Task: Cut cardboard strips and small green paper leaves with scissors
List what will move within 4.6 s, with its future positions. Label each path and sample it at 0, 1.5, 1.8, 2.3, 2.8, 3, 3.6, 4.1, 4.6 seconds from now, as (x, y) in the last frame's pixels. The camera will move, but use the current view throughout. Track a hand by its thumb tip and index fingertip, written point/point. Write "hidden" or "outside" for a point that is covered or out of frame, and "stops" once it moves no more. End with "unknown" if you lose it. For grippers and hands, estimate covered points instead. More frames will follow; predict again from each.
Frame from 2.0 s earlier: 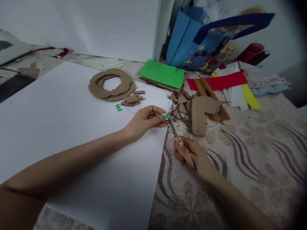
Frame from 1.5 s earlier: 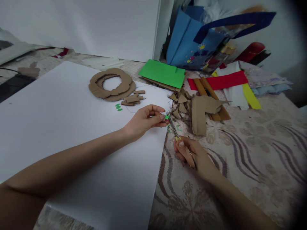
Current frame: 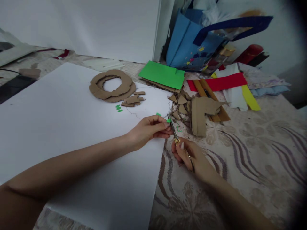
left hand: (170, 124)/(167, 125) (169, 123)/(167, 125) (167, 122)/(166, 124) (165, 118)/(164, 121) (164, 116)/(163, 119) (166, 118)/(164, 120) (165, 118)/(163, 120) (164, 118)/(164, 120) (166, 121)/(164, 122)

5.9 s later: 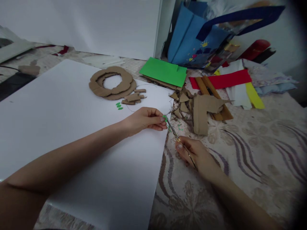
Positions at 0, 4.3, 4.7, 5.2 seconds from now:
gold-handled scissors: (178, 139) (185, 129) (184, 132) (193, 129)
small green paper piece: (166, 118) hidden hidden (169, 131)
left hand: (165, 120)/(164, 120) (117, 104)/(120, 104) (119, 105)/(119, 104) (168, 135)/(169, 126)
right hand: (172, 144)/(183, 155) (183, 134)/(179, 143) (183, 134)/(178, 145) (180, 134)/(181, 138)

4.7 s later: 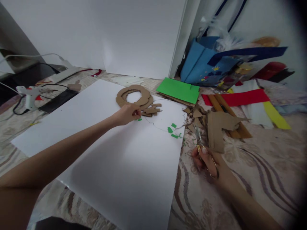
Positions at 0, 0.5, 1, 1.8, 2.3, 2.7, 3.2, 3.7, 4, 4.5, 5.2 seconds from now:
gold-handled scissors: (200, 146) (208, 144) (202, 147) (205, 149) (205, 147) (204, 148) (193, 153) stops
small green paper piece: hidden (186, 144) (188, 155) (191, 154) (191, 151) (190, 147) (185, 135) stops
left hand: (140, 117)/(140, 116) (185, 148)/(186, 140) (188, 160)/(192, 148) (193, 158)/(189, 157) (193, 154)/(189, 153) (191, 149)/(186, 149) (186, 138)/(182, 139) stops
right hand: (199, 148)/(194, 159) (196, 148)/(197, 152) (191, 156)/(191, 157) (193, 154)/(192, 158) (193, 155)/(193, 157) (201, 150)/(193, 160) (190, 158)/(197, 171) (189, 158)/(195, 172) stops

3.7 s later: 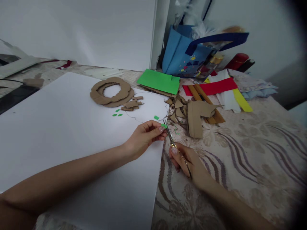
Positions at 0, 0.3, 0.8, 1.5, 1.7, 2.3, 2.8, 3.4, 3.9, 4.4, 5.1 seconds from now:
gold-handled scissors: (173, 144) (172, 144) (173, 144) (173, 144) (172, 144) (173, 145) (174, 144) (174, 144) (175, 145) (175, 145) (184, 137)
small green paper piece: (164, 126) (164, 126) (164, 126) (164, 125) (164, 125) (163, 124) (163, 125) (164, 126) (164, 126) (163, 126) (169, 144)
left hand: (165, 128)/(163, 130) (164, 129)/(163, 130) (165, 128)/(163, 130) (165, 127)/(163, 129) (164, 127)/(162, 129) (164, 125)/(162, 127) (165, 127)/(162, 128) (164, 127)/(161, 128) (164, 127)/(161, 128) (163, 126)/(161, 128) (171, 146)/(169, 147)
right hand: (168, 149)/(176, 162) (168, 149)/(176, 161) (168, 148)/(175, 161) (168, 149)/(176, 161) (167, 150)/(176, 161) (168, 149)/(176, 161) (172, 148)/(176, 161) (173, 149)/(180, 162) (173, 149)/(179, 162) (171, 149)/(179, 162) (172, 145)/(172, 146)

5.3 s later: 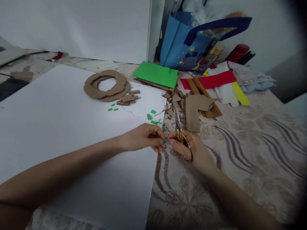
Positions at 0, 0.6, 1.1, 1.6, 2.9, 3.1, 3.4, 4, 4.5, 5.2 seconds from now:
gold-handled scissors: (179, 131) (179, 130) (170, 137) (170, 137) (170, 138) (170, 138) (170, 138) (171, 136) (179, 130) (172, 137)
small green paper piece: (166, 142) (165, 136) (161, 122) (161, 122) (161, 122) (161, 123) (161, 122) (160, 124) (164, 137) (163, 147)
left hand: (168, 143)/(166, 144) (167, 138)/(164, 138) (162, 123)/(158, 124) (162, 122)/(159, 123) (161, 122)/(159, 123) (161, 122)/(159, 123) (160, 122)/(159, 123) (162, 125)/(159, 126) (165, 137)/(163, 139) (164, 147)/(163, 149)
right hand: (167, 141)/(169, 142) (174, 132)/(172, 144) (169, 140)/(172, 155) (166, 142)/(174, 156) (168, 142)/(172, 155) (169, 142)/(173, 155) (168, 141)/(173, 155) (169, 140)/(176, 152) (168, 138)/(169, 141) (165, 147)/(167, 147)

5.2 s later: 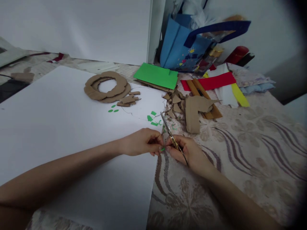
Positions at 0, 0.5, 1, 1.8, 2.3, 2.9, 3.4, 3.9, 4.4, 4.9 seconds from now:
gold-handled scissors: (173, 139) (177, 134) (178, 134) (177, 134) (180, 133) (170, 138) stops
small green paper piece: (163, 149) (166, 143) (167, 143) (166, 141) (166, 138) (161, 125) (160, 124) stops
left hand: (164, 149)/(163, 151) (167, 146)/(165, 145) (168, 145)/(166, 144) (168, 142)/(166, 142) (168, 140)/(165, 140) (163, 128)/(160, 127) (162, 126)/(158, 127) stops
right hand: (165, 149)/(168, 149) (168, 145)/(171, 146) (168, 144)/(171, 146) (168, 144)/(170, 147) (170, 139)/(171, 146) (168, 143)/(172, 155) (167, 144)/(171, 156) (167, 143)/(173, 156) stops

